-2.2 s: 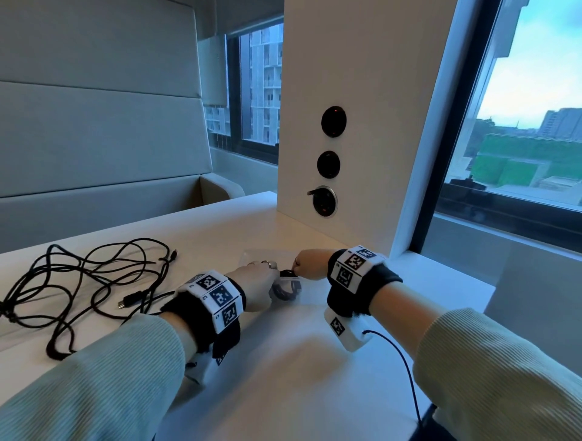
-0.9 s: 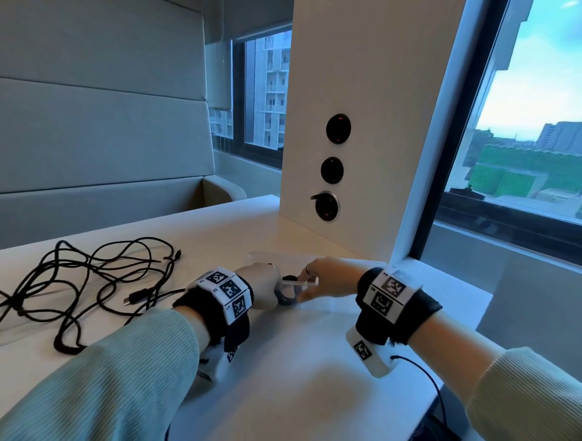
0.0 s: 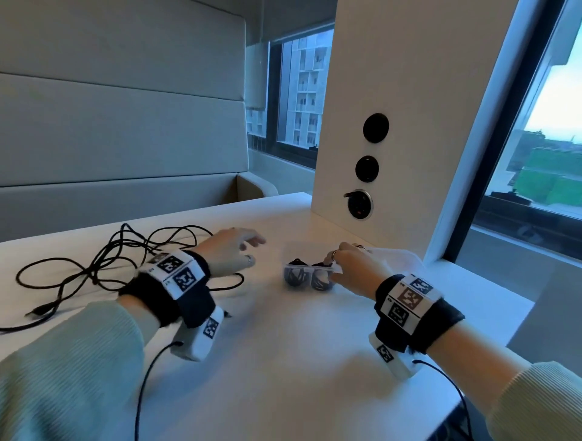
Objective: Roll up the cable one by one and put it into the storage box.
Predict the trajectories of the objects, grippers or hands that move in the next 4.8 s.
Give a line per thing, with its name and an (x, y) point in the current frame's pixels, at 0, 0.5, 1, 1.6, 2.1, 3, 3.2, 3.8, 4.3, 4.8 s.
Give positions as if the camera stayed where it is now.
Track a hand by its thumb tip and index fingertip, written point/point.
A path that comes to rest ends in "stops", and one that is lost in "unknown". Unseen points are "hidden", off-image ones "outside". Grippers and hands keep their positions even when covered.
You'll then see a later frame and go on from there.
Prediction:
thick black HDMI cable: (107, 262) (125, 241) (197, 262) (241, 213) (263, 208) (241, 192) (273, 192) (354, 213) (353, 196) (354, 305)
left hand: (253, 258)/(266, 242) (207, 283)/(205, 269) (224, 217)/(220, 224) (250, 231)/(240, 201) (215, 272)/(198, 250) (264, 188)/(281, 191) (251, 213)/(257, 222) (175, 270)/(166, 274) (333, 192)/(321, 169) (328, 251)/(323, 261)
right hand: (328, 272)/(324, 262) (272, 289)/(271, 286) (235, 250)/(238, 239) (273, 215)/(277, 225) (436, 160)/(418, 165) (256, 213)/(261, 217) (289, 194)/(289, 201) (403, 171)/(395, 185) (345, 207)/(338, 206) (365, 232)/(376, 234)

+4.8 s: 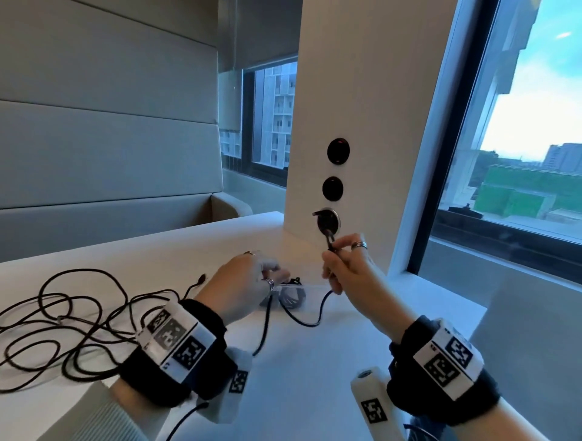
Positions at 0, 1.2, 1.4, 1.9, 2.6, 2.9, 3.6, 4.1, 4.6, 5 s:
thick black HDMI cable: (305, 320) (279, 287) (305, 274) (269, 231) (286, 272) (287, 248) (271, 255) (276, 241) (283, 275) (265, 232)
left hand: (290, 269)/(287, 279) (277, 240)/(280, 214) (288, 258)/(287, 266) (279, 232)/(297, 218) (299, 246)/(310, 279) (294, 258)/(315, 241) (277, 244)/(287, 246) (293, 239)/(305, 242) (295, 257)/(298, 281) (277, 235)/(290, 218)
right hand: (324, 250)/(333, 251) (299, 303)/(301, 321) (324, 265)/(326, 271) (291, 258)/(290, 265) (305, 229)/(300, 225) (290, 266)/(280, 273) (311, 249)/(316, 251) (288, 259)/(287, 268) (302, 255)/(311, 258) (280, 284)/(285, 289)

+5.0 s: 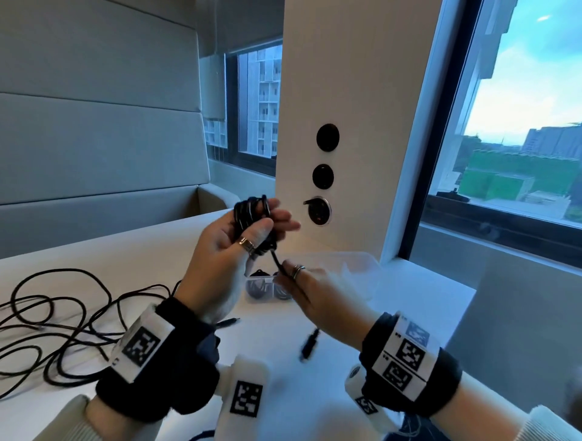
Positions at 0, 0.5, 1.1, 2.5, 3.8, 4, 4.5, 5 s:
thick black HDMI cable: (256, 224) (283, 266) (293, 280) (288, 266) (271, 263) (273, 253) (260, 250) (257, 246)
left hand: (269, 225)/(282, 207) (311, 285)/(303, 283) (314, 275)/(314, 276) (278, 247)/(288, 255) (269, 232)/(283, 253) (263, 222)/(274, 242) (257, 223)/(276, 228) (277, 243)/(284, 232)
right hand: (273, 276)/(279, 281) (303, 258)/(318, 255) (309, 239)/(294, 269) (312, 243)/(299, 255) (281, 260)/(285, 258) (289, 259)/(293, 256) (271, 287)/(275, 265) (280, 265)/(279, 256)

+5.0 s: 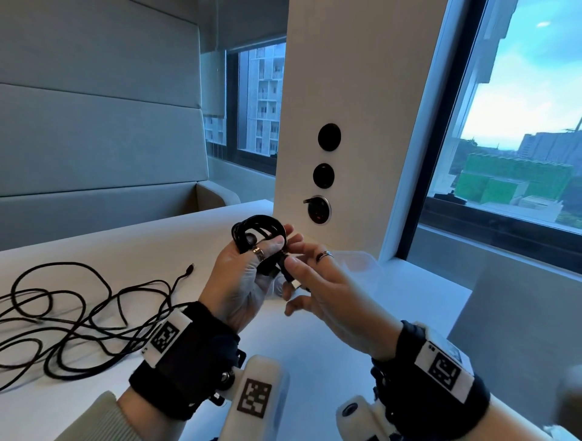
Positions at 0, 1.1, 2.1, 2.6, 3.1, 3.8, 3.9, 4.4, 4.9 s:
thick black HDMI cable: (261, 243) (276, 253) (293, 254) (290, 250) (295, 262) (281, 305) (282, 308) (290, 304) (313, 259)
left hand: (281, 240)/(288, 229) (273, 233)/(288, 232) (290, 250)/(308, 248) (290, 247)/(307, 239) (316, 291)/(319, 273) (301, 251)/(312, 278) (308, 259)/(310, 281) (316, 258)/(325, 284) (320, 213)/(334, 255)
right hand: (284, 261)/(282, 253) (296, 274)/(284, 261) (307, 247)/(296, 244) (307, 224)/(277, 240) (293, 236)/(290, 254) (267, 286)/(275, 282) (277, 287)/(283, 272) (294, 275)/(290, 283) (310, 239)/(310, 245)

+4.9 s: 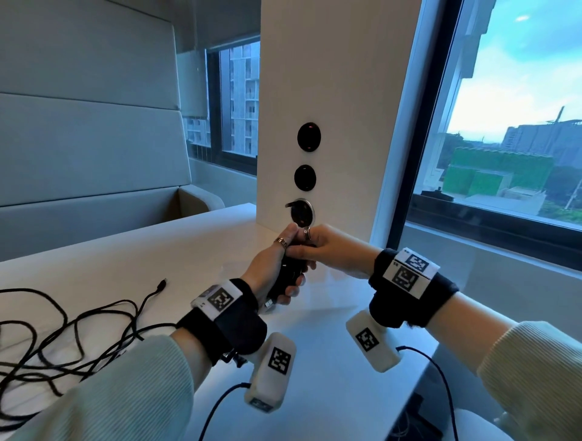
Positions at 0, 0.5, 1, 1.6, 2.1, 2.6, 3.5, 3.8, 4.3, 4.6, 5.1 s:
thick black HDMI cable: (288, 273) (296, 267) (294, 264) (295, 265) (293, 280) (295, 284) (296, 289) (296, 291) stops
left hand: (295, 222)/(311, 268) (297, 222)/(316, 249) (292, 227)/(310, 252) (287, 279)/(286, 262) (283, 284)/(292, 271) (292, 286)/(287, 280) (301, 288)/(291, 284) (306, 290)/(286, 296) (297, 291)/(282, 298) (290, 306)/(284, 299) (287, 304)/(284, 302)
right hand: (285, 251)/(285, 258) (290, 248)/(288, 247) (292, 256)/(288, 256) (294, 257)/(287, 260) (288, 274)/(293, 260) (292, 270)/(291, 265) (299, 269)/(298, 276) (302, 275)/(293, 277) (303, 273)/(297, 277) (297, 275)/(308, 282) (303, 282)/(295, 281)

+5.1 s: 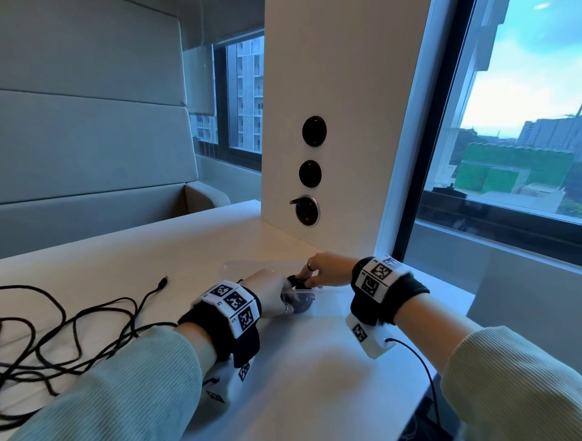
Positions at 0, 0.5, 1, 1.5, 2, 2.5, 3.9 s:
thick black HDMI cable: (299, 295) (298, 295) (297, 295) (297, 295) (297, 296) (287, 303) (287, 303)
thin black cable: (45, 358) (45, 358) (45, 358) (45, 358) (45, 358) (45, 358) (166, 267)
left hand: (289, 305)/(286, 303) (290, 311)/(292, 306) (287, 311)/(283, 307) (288, 308)/(290, 294) (289, 316)/(286, 305) (237, 286)/(243, 265) (84, 289)/(76, 292)
right hand: (307, 282)/(298, 280) (304, 287)/(299, 279) (305, 280)/(310, 285) (320, 274)/(303, 281) (329, 274)/(305, 282) (263, 256)/(254, 256) (325, 174)/(312, 180)

